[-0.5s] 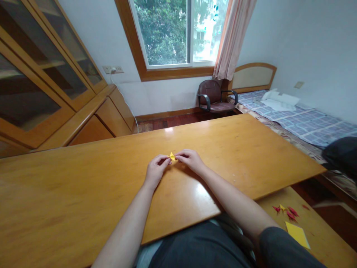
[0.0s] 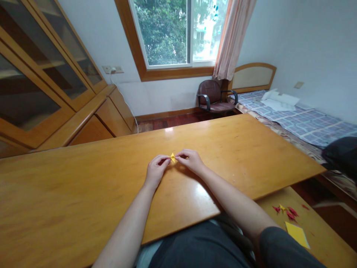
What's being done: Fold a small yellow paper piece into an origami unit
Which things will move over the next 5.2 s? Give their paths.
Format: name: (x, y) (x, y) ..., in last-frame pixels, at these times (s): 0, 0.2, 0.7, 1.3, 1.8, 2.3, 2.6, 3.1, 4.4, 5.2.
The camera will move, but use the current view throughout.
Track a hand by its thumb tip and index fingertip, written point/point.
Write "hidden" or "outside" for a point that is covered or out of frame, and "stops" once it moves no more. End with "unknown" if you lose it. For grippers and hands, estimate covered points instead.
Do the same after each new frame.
small yellow origami piece: (173, 158) (175, 154) (178, 150) (173, 158) stops
right hand: (176, 158)/(175, 159) (178, 155)/(177, 156) (180, 152)/(180, 153) (176, 158)/(176, 159) (176, 158)/(175, 158) (176, 159)/(175, 160) stops

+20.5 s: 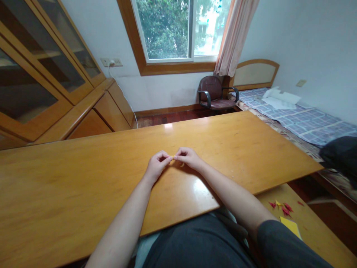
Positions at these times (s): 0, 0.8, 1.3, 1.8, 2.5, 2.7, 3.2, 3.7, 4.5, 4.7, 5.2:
left hand: (173, 159)/(169, 161) (169, 155)/(168, 157) (170, 155)/(169, 157) (165, 151)/(169, 155) (169, 155)/(167, 152) (170, 155)/(169, 153) (169, 155)/(172, 156) (171, 157)/(172, 155) (172, 157)/(168, 152) (171, 157)/(171, 157) (171, 157)/(172, 157)
right hand: (174, 159)/(177, 159) (174, 157)/(173, 150) (176, 156)/(173, 157) stops

